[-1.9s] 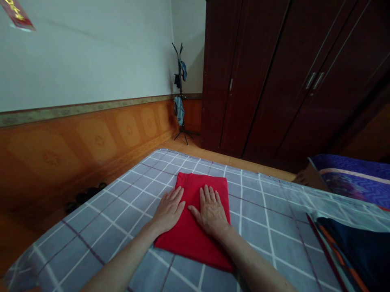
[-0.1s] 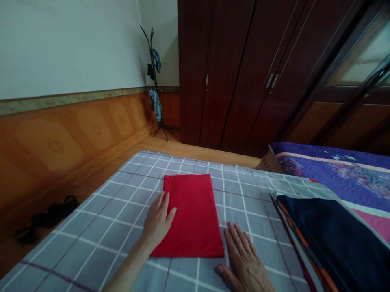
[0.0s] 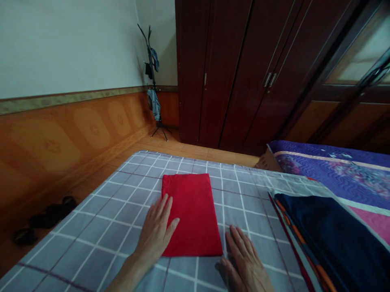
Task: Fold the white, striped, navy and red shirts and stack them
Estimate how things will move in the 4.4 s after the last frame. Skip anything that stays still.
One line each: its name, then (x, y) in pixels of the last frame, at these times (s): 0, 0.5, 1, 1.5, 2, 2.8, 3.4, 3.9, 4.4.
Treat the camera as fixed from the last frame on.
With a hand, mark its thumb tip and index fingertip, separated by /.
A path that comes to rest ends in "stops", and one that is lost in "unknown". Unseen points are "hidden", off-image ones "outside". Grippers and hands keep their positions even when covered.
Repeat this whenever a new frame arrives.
bright red shirt: (188, 214) (185, 215) (196, 224) (243, 257) outside (373, 285) (368, 279) stops
left hand: (176, 219)/(174, 198) (163, 195)/(161, 184) (189, 189)/(187, 187) (230, 219)/(225, 215) (341, 209)/(320, 193) (321, 211)/(330, 205) (357, 243)/(344, 218) (354, 252)/(337, 218) (337, 255)/(316, 219)
right hand: (221, 258)/(223, 233) (213, 241)/(212, 239) (241, 255)/(241, 252) outside unknown

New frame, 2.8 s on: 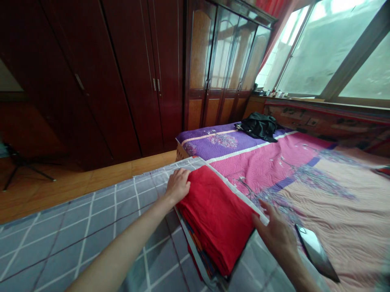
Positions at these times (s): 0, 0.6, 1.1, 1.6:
left hand: (191, 182)/(194, 173) (209, 190)/(205, 177) (206, 200)/(198, 181) (201, 210)/(191, 189)
right hand: (252, 210)/(254, 199) (212, 206)/(217, 191) (207, 189)/(207, 178) (202, 179)/(204, 172)

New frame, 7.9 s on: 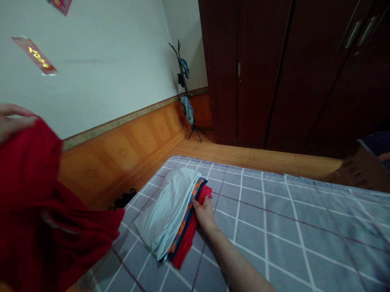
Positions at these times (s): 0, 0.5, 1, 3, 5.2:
orange and blue striped shirt: (183, 222) (183, 222) (183, 222) (183, 222) (178, 233)
white shirt: (166, 211) (166, 211) (166, 211) (158, 228) (161, 222)
dark red shirt: hidden (136, 215) (143, 209) (148, 215) (155, 208)

